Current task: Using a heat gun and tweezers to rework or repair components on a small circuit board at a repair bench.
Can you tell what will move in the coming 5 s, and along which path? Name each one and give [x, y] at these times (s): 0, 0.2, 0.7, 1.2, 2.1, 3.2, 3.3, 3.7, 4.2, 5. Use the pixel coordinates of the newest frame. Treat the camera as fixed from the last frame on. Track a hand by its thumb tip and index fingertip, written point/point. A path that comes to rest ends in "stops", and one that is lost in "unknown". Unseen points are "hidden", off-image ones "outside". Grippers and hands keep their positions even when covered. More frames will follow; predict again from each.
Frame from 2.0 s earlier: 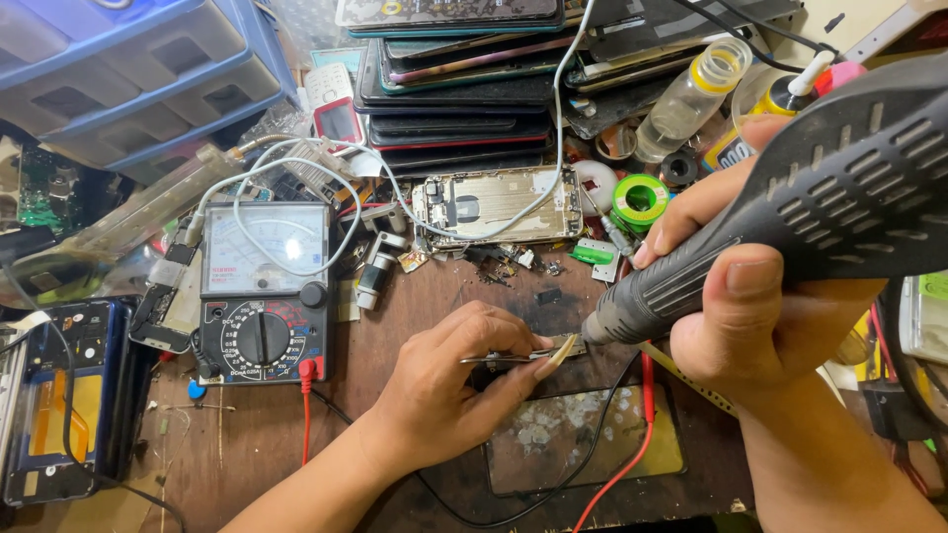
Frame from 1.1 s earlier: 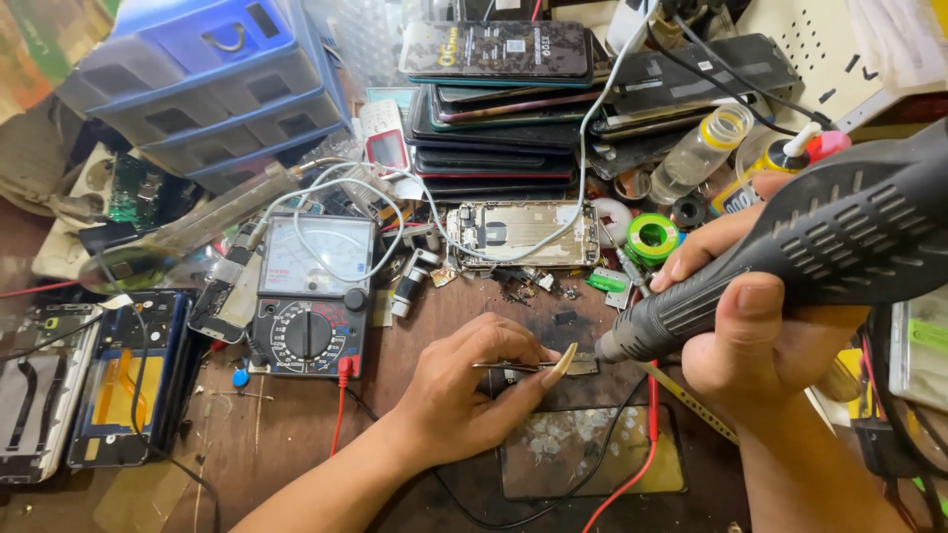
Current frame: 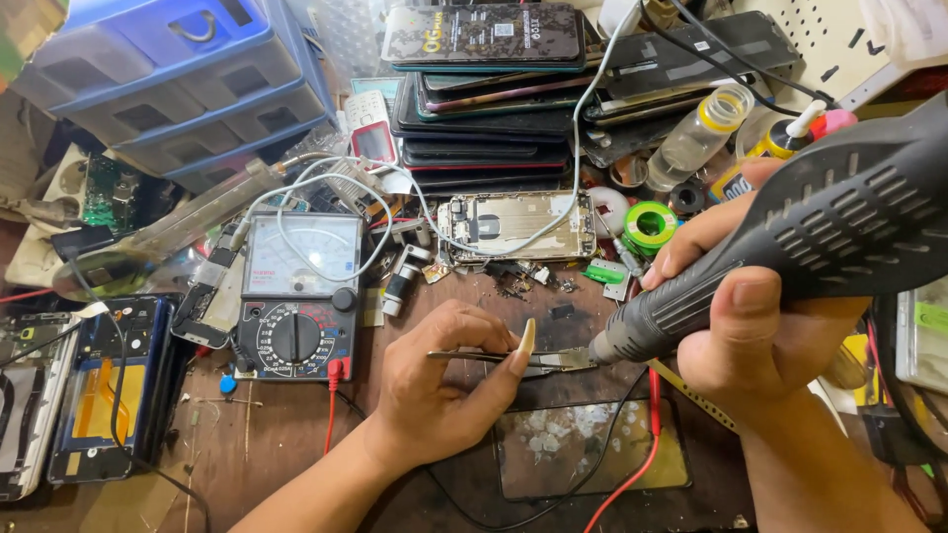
black hot air gun: [792, 241] [781, 247] [760, 262] [756, 278] [768, 262] [763, 259] [761, 265] [757, 271] [759, 272] [767, 251]
right hand: [736, 268]/[730, 207] [730, 279]/[693, 258] [718, 290]/[701, 244] [707, 308]/[677, 279] [711, 296]/[694, 257] [718, 287]/[675, 285] [712, 295]/[682, 273] [711, 302]/[710, 242] [713, 301]/[718, 238] [728, 279]/[677, 271]

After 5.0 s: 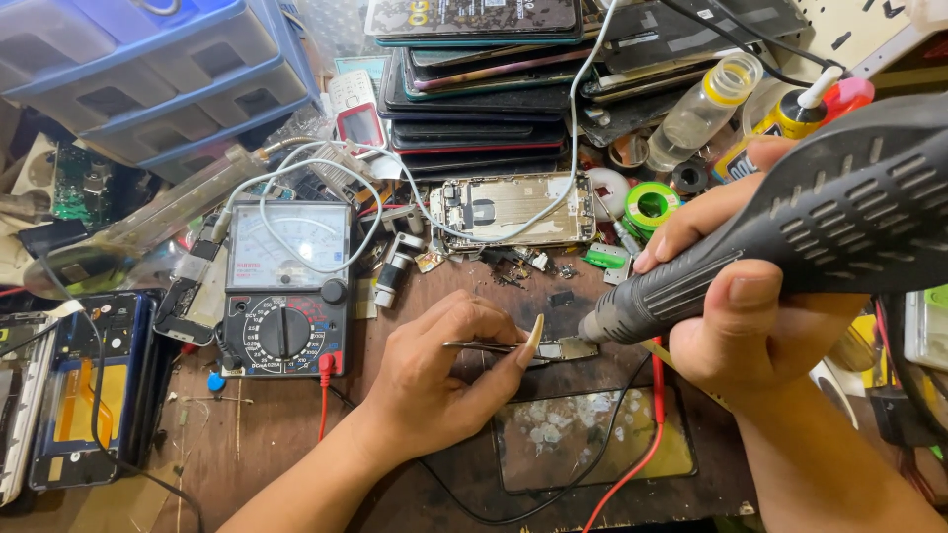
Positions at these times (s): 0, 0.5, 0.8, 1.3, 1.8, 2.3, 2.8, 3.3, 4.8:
black hot air gun: [785, 231] [794, 219] [796, 217] [790, 226] [776, 242] stops
right hand: [745, 263]/[685, 255] [748, 247]/[701, 223] [749, 245]/[731, 191] [746, 254]/[704, 228] [716, 282]/[680, 267] [717, 284]/[671, 260] [719, 282]/[712, 227] [720, 283]/[710, 227] [724, 280]/[751, 180]

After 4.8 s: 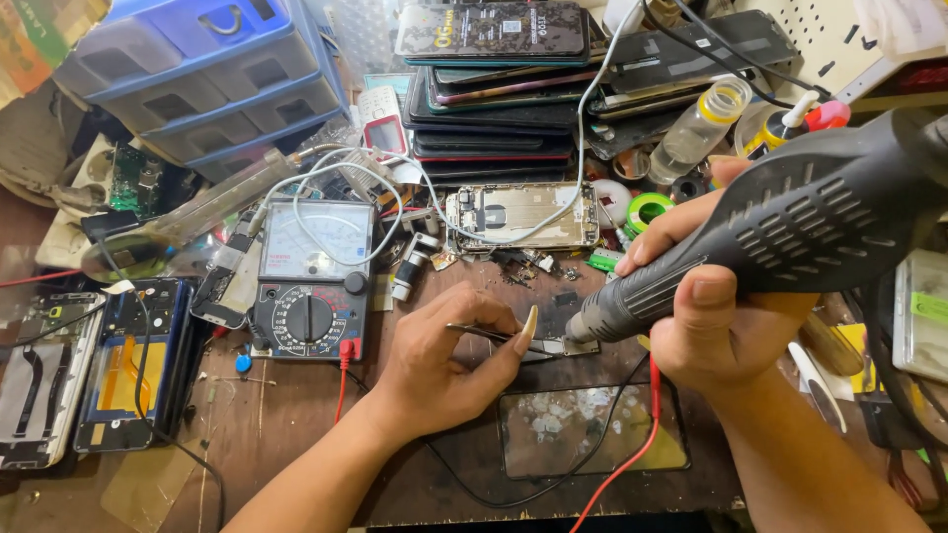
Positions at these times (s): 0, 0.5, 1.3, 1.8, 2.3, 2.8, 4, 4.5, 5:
black hot air gun: [751, 241] [746, 247] [752, 242] [748, 244] [747, 244] [746, 245] [762, 212] [743, 237] [748, 245]
right hand: [703, 268]/[730, 186] [698, 272]/[688, 223] [706, 270]/[675, 239] [700, 275]/[689, 223] [698, 274]/[670, 248] [698, 278]/[689, 231] [715, 238]/[707, 204] [698, 261]/[683, 223] [695, 275]/[678, 257]

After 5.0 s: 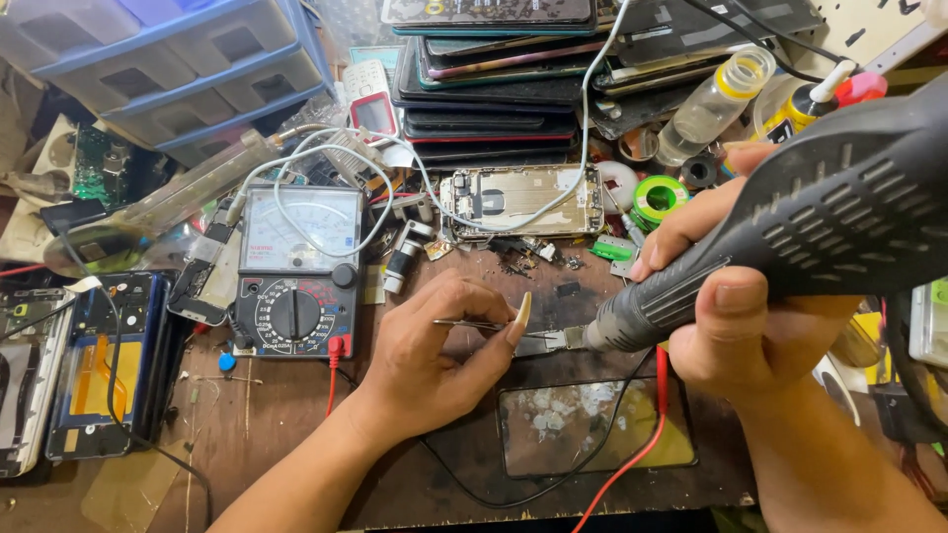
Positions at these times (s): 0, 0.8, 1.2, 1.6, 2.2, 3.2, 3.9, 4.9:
black hot air gun: [779, 237] [783, 234] [776, 247] [784, 218] [767, 246] [786, 217] [777, 243] [779, 246]
right hand: [721, 272]/[696, 248] [736, 265]/[734, 198] [725, 281]/[710, 237] [724, 247]/[719, 197] [722, 277]/[727, 212] [738, 235]/[729, 199] [728, 272]/[731, 218] [724, 275]/[720, 227]

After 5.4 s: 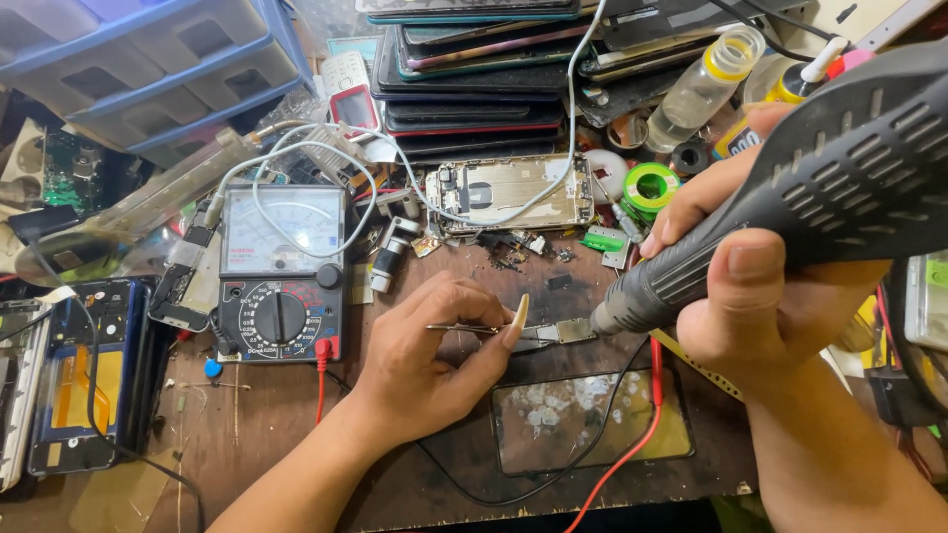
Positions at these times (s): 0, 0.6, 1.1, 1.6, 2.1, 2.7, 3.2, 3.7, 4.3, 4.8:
black hot air gun: [788, 201] [773, 243] [783, 204] [788, 220] [777, 219] [724, 256] [799, 213] [795, 224] [794, 214] [784, 227]
metal tweezers: [480, 330] [482, 330] [477, 328] [475, 326] [213, 439] [248, 491] [307, 469] [397, 306] [442, 317] [464, 309]
left hand: [513, 325]/[497, 324] [513, 324]/[498, 323] [513, 323]/[496, 322] [508, 322]/[491, 321] [140, 459]/[199, 403] outside [0, 399]/[73, 381] [353, 315]/[431, 274] [491, 311]/[480, 308] [502, 317]/[489, 296]
right hand: [739, 232]/[703, 208] [720, 273]/[695, 222] [731, 234]/[705, 177] [739, 255]/[693, 253] [749, 240]/[719, 201] [784, 280]/[716, 270] [743, 245]/[701, 230] [724, 268]/[727, 197] [745, 236]/[702, 228] [722, 266]/[722, 208]

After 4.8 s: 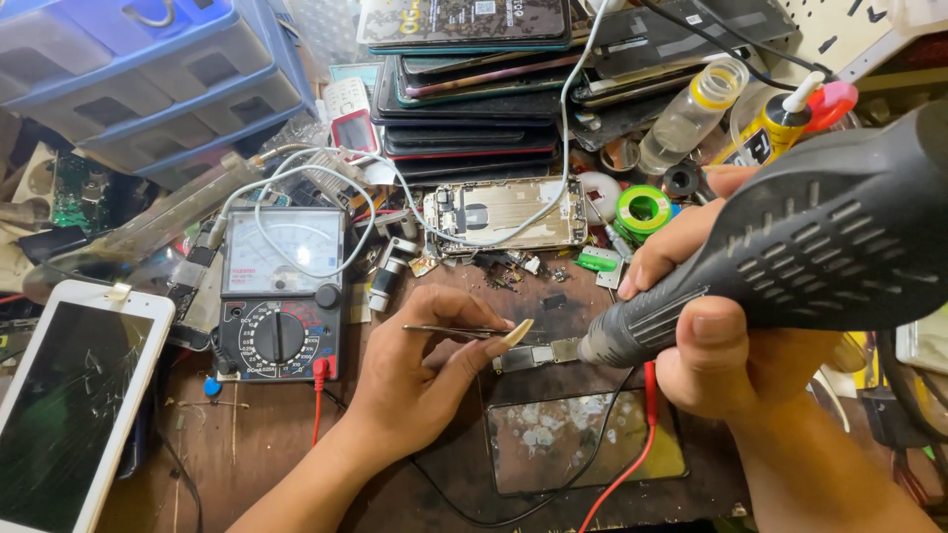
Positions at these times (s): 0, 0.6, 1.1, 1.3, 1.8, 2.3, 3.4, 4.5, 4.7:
black hot air gun: [763, 261] [761, 282] [787, 246] [777, 270] [760, 259] [748, 275] [772, 256] [755, 268] [756, 268]
metal tweezers: [459, 332] [476, 339] [473, 337] [474, 340] stops
left hand: [497, 340]/[484, 319] [508, 348]/[482, 334] [507, 345]/[482, 333] [507, 343]/[479, 332] [511, 351]/[487, 334] stops
right hand: [703, 297]/[705, 240] [708, 311]/[651, 301] [727, 278]/[697, 263] [708, 299]/[668, 281] [738, 260]/[713, 231] [732, 312]/[701, 254] [708, 294]/[688, 248] [701, 298]/[663, 271] [703, 295]/[671, 267]

